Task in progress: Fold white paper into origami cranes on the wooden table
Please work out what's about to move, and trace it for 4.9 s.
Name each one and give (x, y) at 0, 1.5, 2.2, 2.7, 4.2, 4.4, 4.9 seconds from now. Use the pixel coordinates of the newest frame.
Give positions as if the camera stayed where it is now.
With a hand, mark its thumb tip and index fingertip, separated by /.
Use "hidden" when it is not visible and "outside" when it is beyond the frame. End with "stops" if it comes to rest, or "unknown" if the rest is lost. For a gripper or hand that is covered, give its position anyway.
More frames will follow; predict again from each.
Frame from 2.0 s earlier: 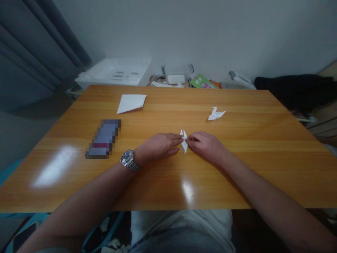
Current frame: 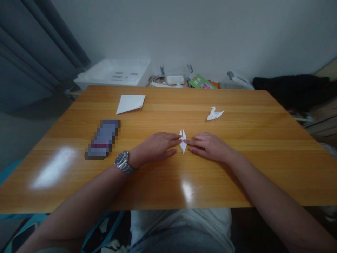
white origami crane: (183, 141) (182, 141) (186, 140) (188, 139) (191, 146) stops
left hand: (176, 151)/(183, 142) (178, 138)/(180, 134) (183, 138)/(181, 136) (183, 140)/(183, 135) (184, 138)/(181, 135) (184, 139)/(181, 134) (182, 139)/(180, 136)
right hand: (190, 149)/(184, 143) (183, 145)/(186, 138) (185, 142)/(187, 139) (189, 140)/(189, 139) (186, 144)/(184, 145) stops

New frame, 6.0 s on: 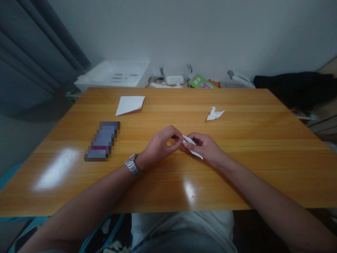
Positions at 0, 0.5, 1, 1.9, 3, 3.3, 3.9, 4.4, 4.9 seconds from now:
white origami crane: (192, 147) (193, 146) (194, 145) (195, 145) (194, 143) (194, 142) (191, 142) (186, 140) (186, 138)
left hand: (182, 141)/(181, 140) (183, 142)/(182, 142) (183, 143)/(184, 142) (185, 141)/(182, 140) (187, 142)/(184, 143) (187, 142)/(184, 144) (184, 137)/(180, 138) (179, 132)/(177, 135) (181, 132)/(178, 135)
right hand: (184, 144)/(184, 144) (184, 143)/(184, 144) (186, 141)/(185, 140) (186, 141)/(187, 138) (187, 138)/(188, 140) (187, 138)/(188, 141) (187, 138)/(187, 137) stops

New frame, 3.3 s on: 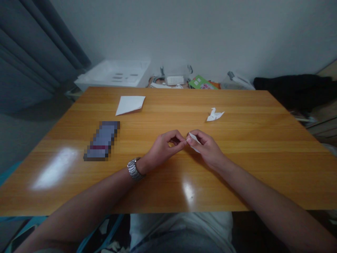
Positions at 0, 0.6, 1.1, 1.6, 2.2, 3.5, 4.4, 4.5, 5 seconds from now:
white origami crane: (194, 143) (191, 142) (186, 140) (186, 139) (185, 139) (183, 136) (183, 132) (184, 133) (185, 136)
left hand: (187, 143)/(184, 144) (184, 137)/(180, 138) (179, 132)/(177, 135) (181, 132)/(178, 135) (181, 132)/(177, 136) (184, 138)/(180, 140) (181, 139)/(181, 134) (181, 140)/(182, 134) (181, 135)/(179, 138)
right hand: (187, 139)/(188, 141) (187, 139)/(187, 138) (186, 141)/(186, 138) (186, 140)/(186, 138) (186, 141)/(187, 140) (186, 138)/(186, 136) (190, 135)/(190, 137) stops

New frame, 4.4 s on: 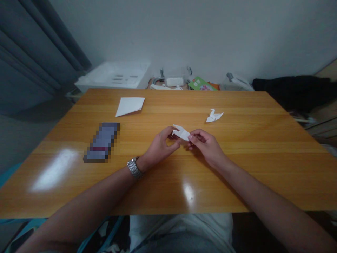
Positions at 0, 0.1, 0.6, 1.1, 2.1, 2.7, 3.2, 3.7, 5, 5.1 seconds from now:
white origami crane: (182, 134) (184, 134) (185, 137) (185, 138) (185, 136) (185, 136) (184, 137) (184, 138) (189, 141) (187, 140)
left hand: (181, 140)/(181, 135) (180, 141)/(182, 135) (181, 136)/(179, 140) (182, 137)/(179, 141) (179, 134)/(176, 140) (178, 133)/(176, 140) (178, 132)/(176, 138) (180, 134)/(178, 139) (183, 140)/(182, 132) (183, 139)/(182, 136)

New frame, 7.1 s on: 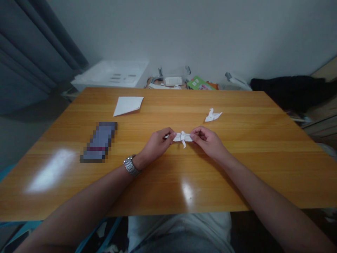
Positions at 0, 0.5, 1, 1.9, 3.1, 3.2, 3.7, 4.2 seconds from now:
white origami crane: (183, 138) (183, 137) (185, 143) (201, 123) stops
right hand: (190, 135)/(191, 136) (191, 135)/(191, 136) (190, 141)/(190, 140) (206, 124)/(207, 125) (205, 125)/(206, 124) (205, 124)/(206, 125) (204, 124)/(206, 121) (193, 136)/(196, 139)

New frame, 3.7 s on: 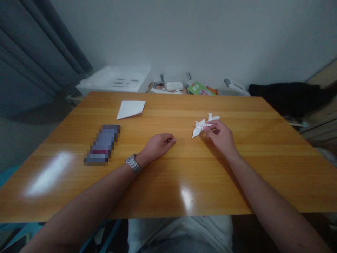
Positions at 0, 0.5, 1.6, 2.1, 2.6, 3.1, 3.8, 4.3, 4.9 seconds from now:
stack of white paper sheets: (131, 109) (131, 109) (131, 109) (131, 109) (130, 110) (137, 117) (140, 119) stops
left hand: (175, 141)/(174, 144) (175, 141)/(174, 143) (173, 136)/(173, 139) (152, 124)/(151, 121) (142, 124)/(144, 115) (150, 133)/(152, 125) (151, 130)/(151, 122) (147, 123)/(148, 123) (147, 127)/(148, 123)
right hand: (204, 128)/(207, 125) (193, 140)/(196, 142) (186, 149)/(189, 151) (187, 150)/(191, 152) stops

